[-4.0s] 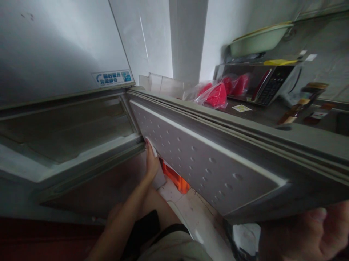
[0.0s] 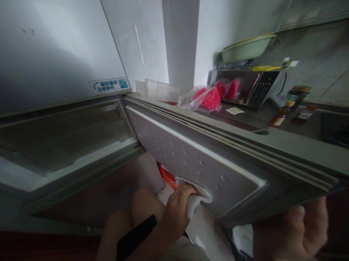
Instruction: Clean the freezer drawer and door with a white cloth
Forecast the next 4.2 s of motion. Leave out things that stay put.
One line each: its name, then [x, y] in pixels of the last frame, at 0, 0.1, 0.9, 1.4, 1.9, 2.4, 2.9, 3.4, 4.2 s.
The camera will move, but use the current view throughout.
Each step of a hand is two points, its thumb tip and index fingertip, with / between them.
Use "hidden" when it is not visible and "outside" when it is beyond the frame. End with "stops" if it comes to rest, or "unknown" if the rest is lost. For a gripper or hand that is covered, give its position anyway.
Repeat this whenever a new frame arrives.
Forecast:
white cloth: [195, 197] [193, 193] [203, 197] [202, 204] [205, 191] [196, 194] [193, 182] [195, 184] [183, 189]
left hand: [195, 199]/[199, 194] [193, 195]/[193, 192] [208, 204]/[210, 203] [205, 207]/[208, 207] [208, 189]/[212, 194] [197, 191]/[201, 195] [189, 175]/[194, 178] [196, 186]/[199, 187] [181, 181]/[185, 186]

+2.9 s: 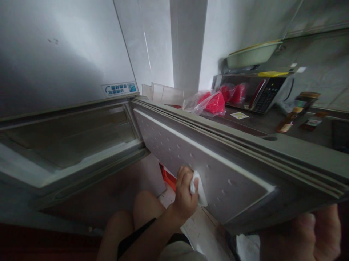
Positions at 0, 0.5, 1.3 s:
white cloth: [198, 186] [199, 188] [186, 192]
left hand: [194, 178]/[199, 182] [201, 190]/[204, 191] [185, 184]/[189, 189]

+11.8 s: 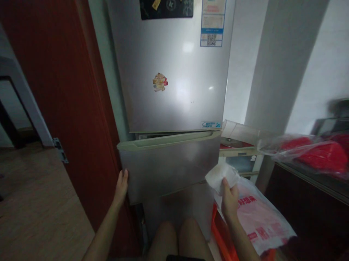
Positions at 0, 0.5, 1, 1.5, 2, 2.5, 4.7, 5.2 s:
white cloth: [221, 176] [221, 142] [220, 140] [185, 158] [202, 159] [223, 138] [215, 167] [217, 141]
right hand: [225, 180]/[223, 175] [220, 142]/[219, 142] [220, 138]/[216, 139] [184, 161]/[182, 161] [208, 156]/[205, 157] [226, 136]/[224, 137] [215, 164]/[217, 163] [218, 136]/[219, 136]

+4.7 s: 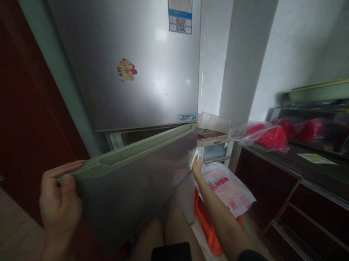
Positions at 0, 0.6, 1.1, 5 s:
white cloth: [194, 157] [195, 133] hidden [193, 138]
right hand: [194, 154]/[196, 153] [195, 128]/[196, 128] unknown

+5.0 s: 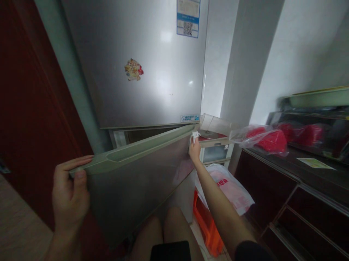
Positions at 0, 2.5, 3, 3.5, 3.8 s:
white cloth: [195, 138] [192, 141] [192, 171] [193, 140] [190, 140]
right hand: [192, 139]/[191, 138] [191, 143]/[190, 141] [190, 167]/[190, 166] [193, 134]/[192, 135] [191, 135]/[188, 134]

